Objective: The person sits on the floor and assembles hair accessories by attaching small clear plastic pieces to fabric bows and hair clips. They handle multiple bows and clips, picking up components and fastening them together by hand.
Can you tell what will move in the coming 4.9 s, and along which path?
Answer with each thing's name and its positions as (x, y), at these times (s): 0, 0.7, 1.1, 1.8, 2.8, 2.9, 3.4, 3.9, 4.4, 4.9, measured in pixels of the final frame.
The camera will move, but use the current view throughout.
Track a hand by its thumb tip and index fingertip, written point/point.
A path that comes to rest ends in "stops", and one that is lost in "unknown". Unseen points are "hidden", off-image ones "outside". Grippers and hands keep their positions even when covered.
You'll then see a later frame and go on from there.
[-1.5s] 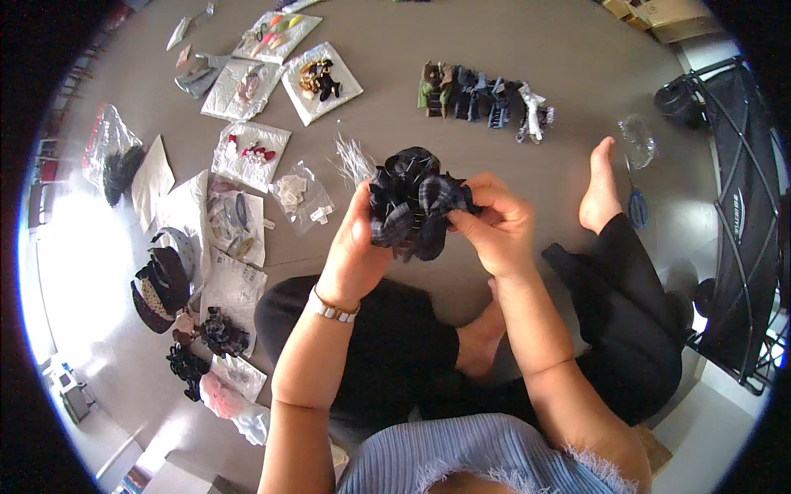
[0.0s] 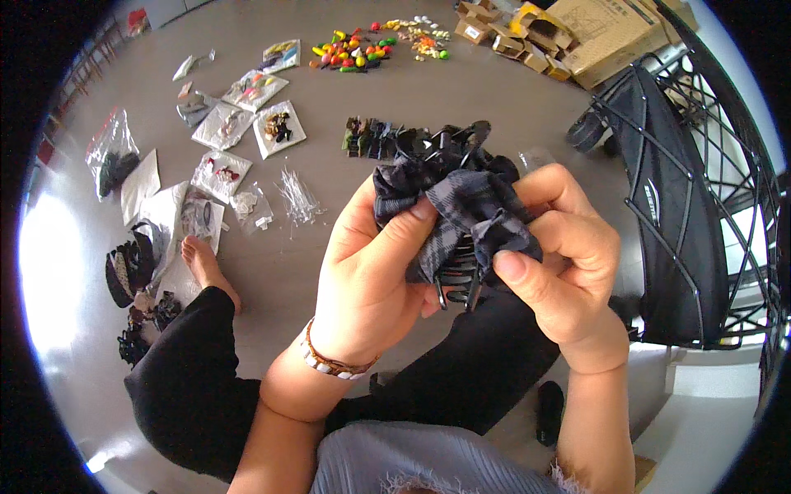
dark plaid bow claw clip: (452, 212) (392, 145) (393, 154) (375, 164) (367, 171) (368, 171) (382, 177) (339, 167) (297, 178) (308, 186)
left hand: (420, 200)/(437, 175) (371, 145)/(375, 134) (368, 163)/(375, 153) (341, 165)/(357, 158) (332, 171)/(357, 154) (336, 169)/(357, 157) (349, 163)/(366, 166) (300, 165)/(322, 162) (255, 181)/(268, 173) (253, 184)/(283, 187)
right hand: (490, 271)/(507, 262) (415, 148)/(415, 129) (403, 158)/(418, 147) (391, 170)/(393, 137) (389, 230)/(385, 201) (391, 225)/(389, 200) (389, 231)/(380, 116) (360, 200)/(347, 167) (318, 169)/(339, 180) (335, 165)/(347, 179)

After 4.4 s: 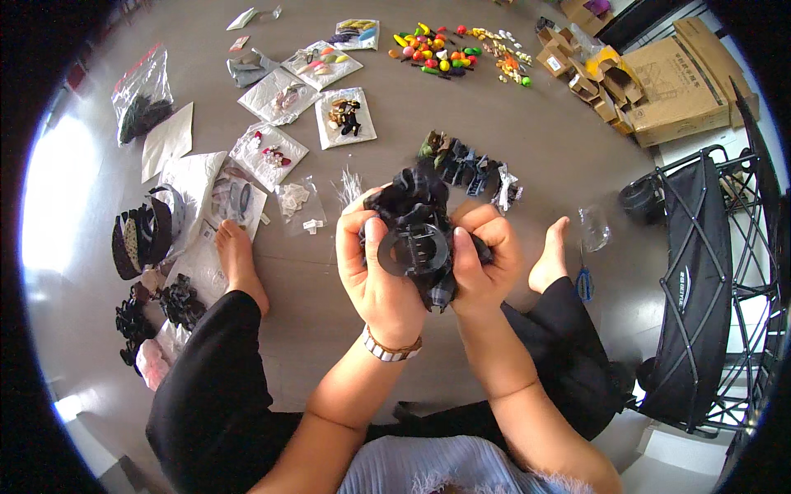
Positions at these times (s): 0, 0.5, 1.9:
dark plaid bow claw clip: (420, 235) (431, 247) (424, 251)
left hand: (361, 222)/(378, 214) (358, 225)/(394, 237) (363, 207)/(391, 243)
right hand: (449, 231)/(470, 251) (466, 229)/(478, 251) (454, 239)/(472, 234)

